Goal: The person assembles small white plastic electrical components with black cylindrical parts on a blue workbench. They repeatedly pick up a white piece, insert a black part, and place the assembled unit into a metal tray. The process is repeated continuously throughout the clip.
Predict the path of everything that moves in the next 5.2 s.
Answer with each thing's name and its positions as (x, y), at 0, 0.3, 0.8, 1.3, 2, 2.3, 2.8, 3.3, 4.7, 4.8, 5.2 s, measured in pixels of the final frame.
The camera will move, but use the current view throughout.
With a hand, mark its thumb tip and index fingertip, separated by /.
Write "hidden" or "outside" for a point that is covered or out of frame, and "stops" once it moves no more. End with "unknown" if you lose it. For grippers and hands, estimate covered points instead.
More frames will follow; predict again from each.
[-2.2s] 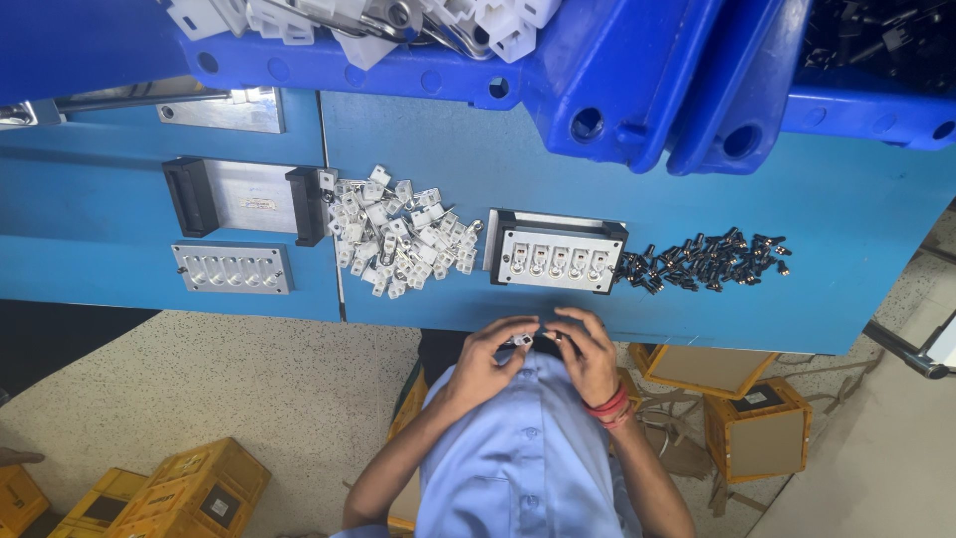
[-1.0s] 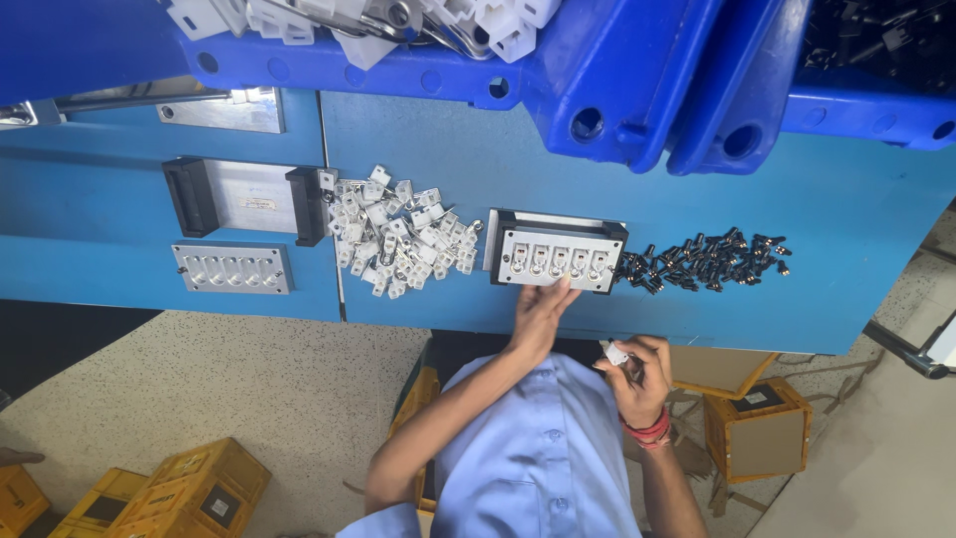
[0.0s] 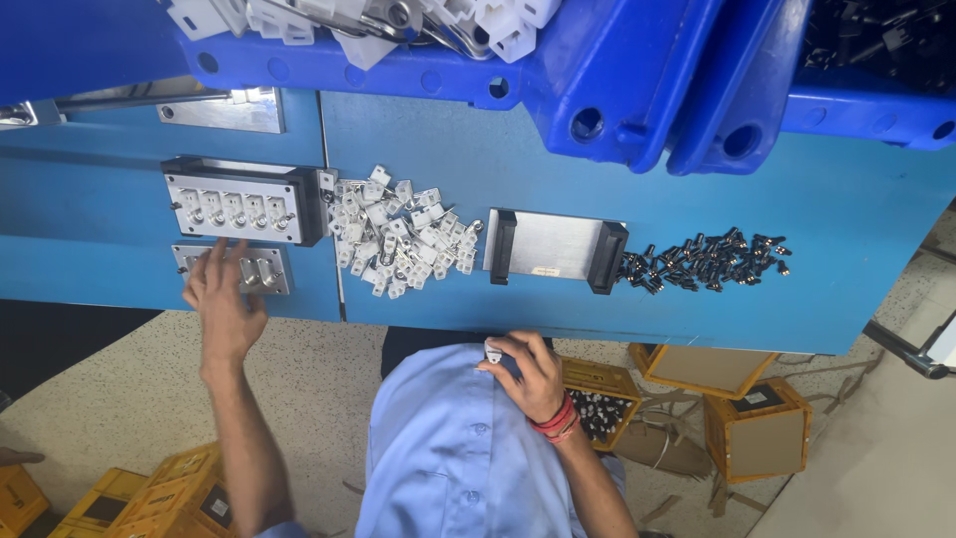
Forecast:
five-slot metal tray: (232, 269) (246, 275) (561, 273) (558, 261) stops
white plastic component: (493, 354) (515, 356) (625, 361) (603, 270) stops
white plastic component: hidden hidden hidden hidden hidden hidden (502, 327) (515, 339) (547, 351) (558, 348) (581, 267)
thin black-handled pick tool: hidden hidden hidden hidden (634, 321) (624, 312) (619, 315) (548, 348) (562, 364) (574, 361) (618, 347)
left hand: (257, 292)/(245, 244) (291, 295)/(264, 251) (552, 303)/(598, 241) (500, 284)/(481, 250) (471, 275)/(467, 274) (477, 286)/(480, 278) (510, 330)/(503, 317) (518, 349)/(526, 322) (537, 387)/(543, 324) (537, 386)/(539, 326) (477, 276)/(473, 259)
right hand: (478, 367)/(496, 340) (501, 370)/(518, 344) (608, 368)/(628, 349) (586, 287)/(610, 261) (620, 308)/(629, 294) (604, 302)/(622, 284) (600, 303)/(615, 297) (522, 348)/(532, 336) (540, 357)/(552, 335) (547, 355)/(563, 332) (566, 282)/(585, 256)

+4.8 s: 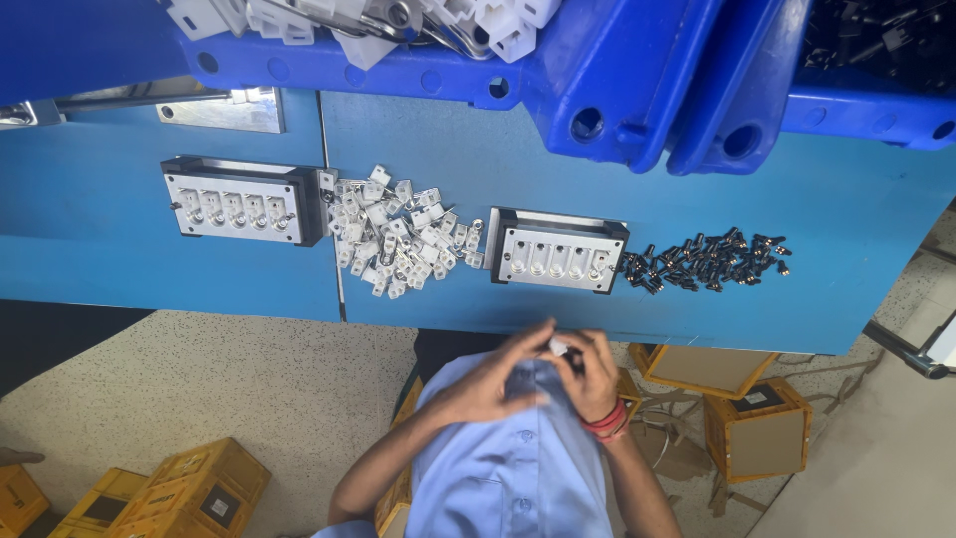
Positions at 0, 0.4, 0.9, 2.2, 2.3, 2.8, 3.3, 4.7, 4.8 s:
white plastic component: (557, 347) (580, 266) stops
white plastic component: hidden hidden (507, 324) (538, 321) (538, 341) (522, 338) (528, 339) (562, 260) (562, 260)
thin black-handled pick tool: (574, 360) (617, 346) (669, 329) (592, 369) (577, 366) (556, 366) hidden (636, 306) (628, 301)
left hand: (537, 385)/(538, 324) (476, 274)/(473, 257) (511, 325)/(509, 312) (538, 330)/(549, 305) (535, 345)/(548, 318) (525, 344)/(537, 321) (531, 346)/(546, 325) (473, 292)/(486, 279) (478, 303)/(488, 290)
right hand: (546, 354)/(563, 331) (565, 280)/(585, 254) (651, 307)/(664, 298) (561, 356)/(571, 346) (546, 357)/(558, 347) (552, 386)/(551, 378) (551, 386)/(550, 374) (615, 297)/(634, 275) (611, 293)/(630, 272)

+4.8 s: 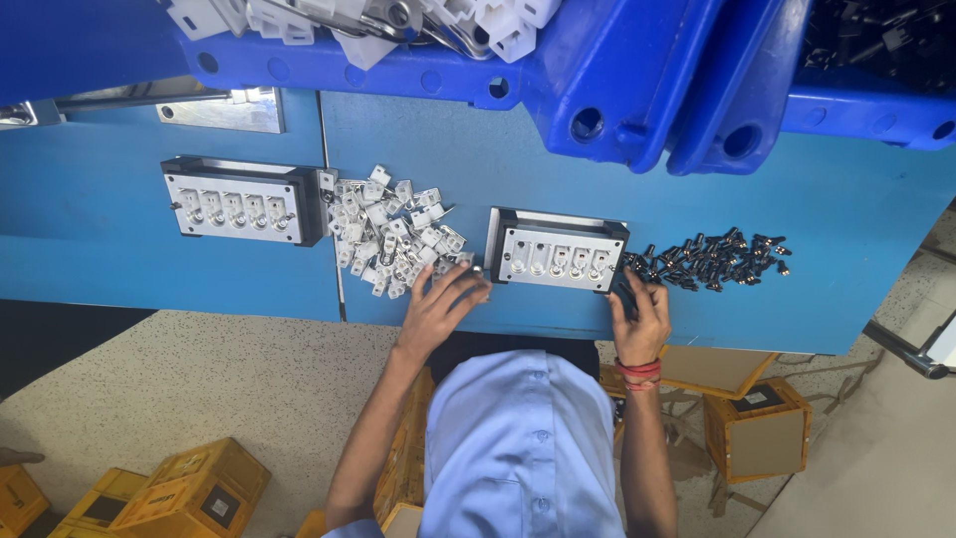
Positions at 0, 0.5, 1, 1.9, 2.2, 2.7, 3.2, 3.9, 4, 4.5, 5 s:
white plastic component: hidden (508, 323) (520, 324) (518, 328) (518, 317) (540, 259) stops
white plastic component: hidden hidden hidden hidden hidden hidden hidden (530, 331) (534, 330) (501, 315) (527, 316)
thin black-handled pick tool: (627, 302) (592, 329) hidden hidden hidden hidden (619, 319) (622, 349) (613, 348) (570, 325) (634, 357)
left hand: (477, 304)/(487, 291) (518, 334)/(515, 313) (525, 332)/(530, 310) (521, 338)/(533, 316) (516, 328)/(529, 305) (533, 278)/(526, 242) (472, 275)/(466, 262) (533, 339)/(537, 319) (535, 336)/(540, 315) (506, 323)/(509, 300) (534, 324)/(539, 306)
right hand: (610, 294)/(629, 273) (577, 316)/(584, 309) (557, 322)/(567, 310) (542, 382)/(541, 372) (555, 381)/(556, 376) (643, 319)/(643, 308) (612, 306)/(617, 288) (602, 331)/(605, 326) (596, 333)/(599, 327) (551, 319)/(558, 304) (619, 338)/(624, 331)

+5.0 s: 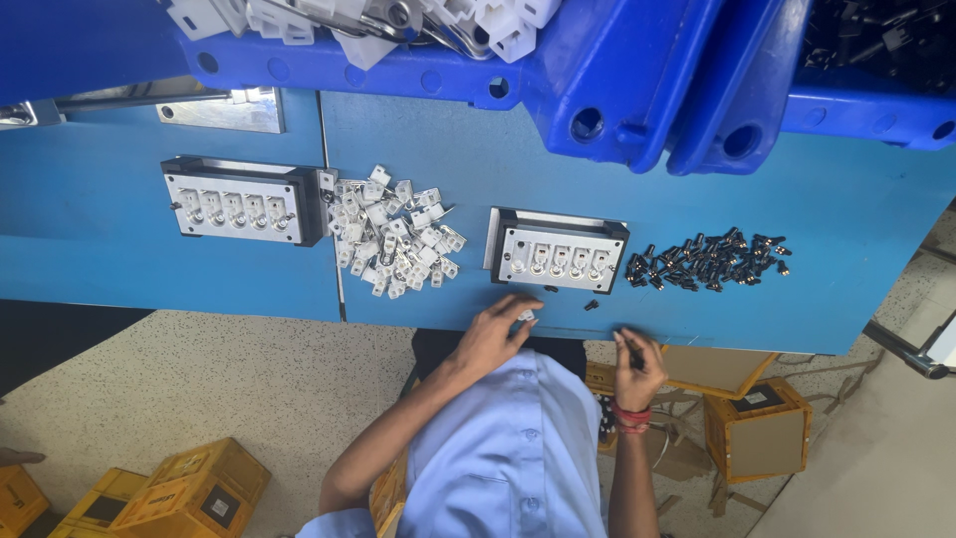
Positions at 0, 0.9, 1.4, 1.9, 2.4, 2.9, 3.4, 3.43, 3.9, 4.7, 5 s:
white plastic component: (526, 315) (538, 352) (527, 339) (521, 264) stops
black cylindrical part: (550, 288) (550, 288) (550, 288) (550, 288) (550, 288) (540, 295) (532, 302) (533, 302) (591, 303) (541, 340) (523, 353)
thin black-handled pick tool: (633, 356) (585, 362) (552, 366) (572, 344) (600, 361) (623, 375) (641, 385) (638, 382) (640, 378) hidden hidden
left hand: (533, 323)/(538, 305) (535, 362)/(551, 338) (531, 348)/(541, 326) (523, 281)/(523, 256) (522, 316)/(534, 295) (528, 311)/(545, 293) (529, 313)/(527, 285) (534, 314)/(528, 286) (587, 309)/(591, 289) (548, 349)/(553, 340) (516, 357)/(518, 350)
right hand: (618, 337)/(623, 330) (542, 357)/(554, 346) (551, 398)/(555, 389) (574, 372)/(580, 365) (550, 324)/(550, 311) (594, 373)/(590, 359) (630, 381)/(639, 370) (626, 378)/(635, 367) (625, 372)/(635, 360) (615, 223)/(608, 208) (600, 215)/(593, 205)

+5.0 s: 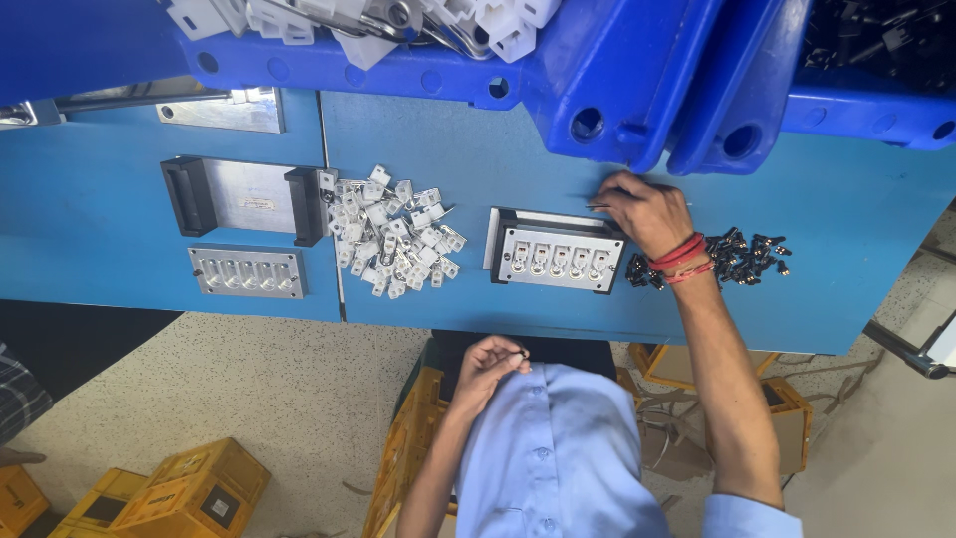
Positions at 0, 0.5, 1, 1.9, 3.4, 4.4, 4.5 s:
five-slot metal tray: (557, 260) (557, 260) (491, 298) (235, 208) stops
thin black-handled pick tool: hidden hidden hidden (566, 324) (592, 326) hidden hidden
left hand: (517, 358)/(519, 351) (542, 349)/(539, 318) (475, 315)/(468, 316) (284, 304)/(246, 249) (404, 182)/(345, 146) (505, 321)/(504, 303) (514, 331)/(517, 311)
right hand: (601, 216)/(594, 206) (551, 357)/(553, 343) (566, 342)/(574, 332) (552, 327)/(565, 316) (571, 331)/(572, 323) (539, 348)/(541, 339) (538, 354)/(540, 347)

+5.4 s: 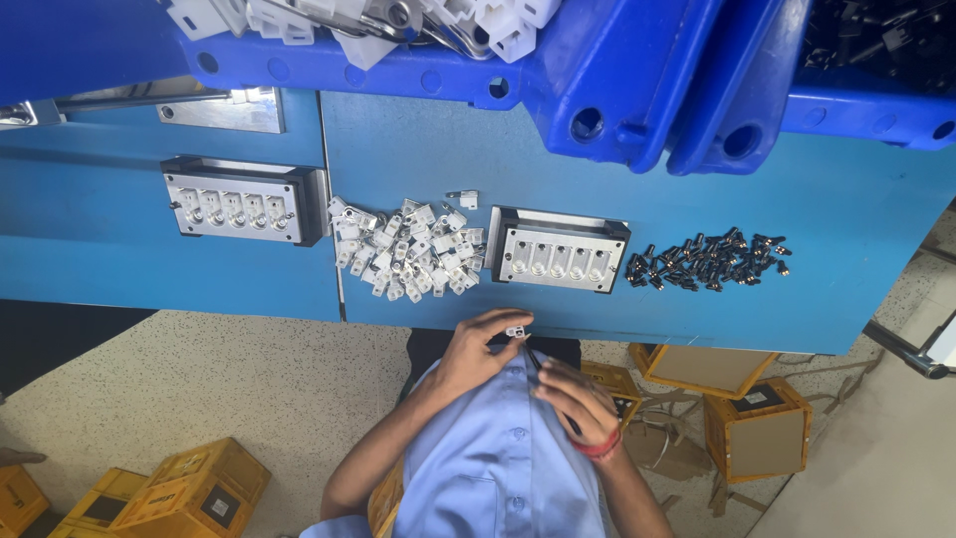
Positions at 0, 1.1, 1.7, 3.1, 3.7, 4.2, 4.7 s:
white plastic component: (515, 332) (521, 255) stops
white plastic component: (468, 199) hidden (513, 305) (516, 324) (542, 260) stops
white plastic component: hidden hidden hidden hidden hidden (481, 323) (542, 347)
thin black-handled pick tool: (538, 366) (647, 321) (636, 314) hidden hidden (648, 311) (625, 321)
left hand: (521, 341)/(530, 318) (477, 217)/(477, 188) (518, 314)/(523, 292) (530, 354)/(532, 311) (452, 302)/(471, 279) (489, 331)/(492, 316) (541, 353)/(558, 338)
right hand: (536, 395)/(541, 386) (635, 305)/(642, 293) (616, 301)/(625, 294) (545, 366)/(541, 350) (528, 278)/(549, 249) (632, 295)/(644, 288) (611, 308)/(616, 306)

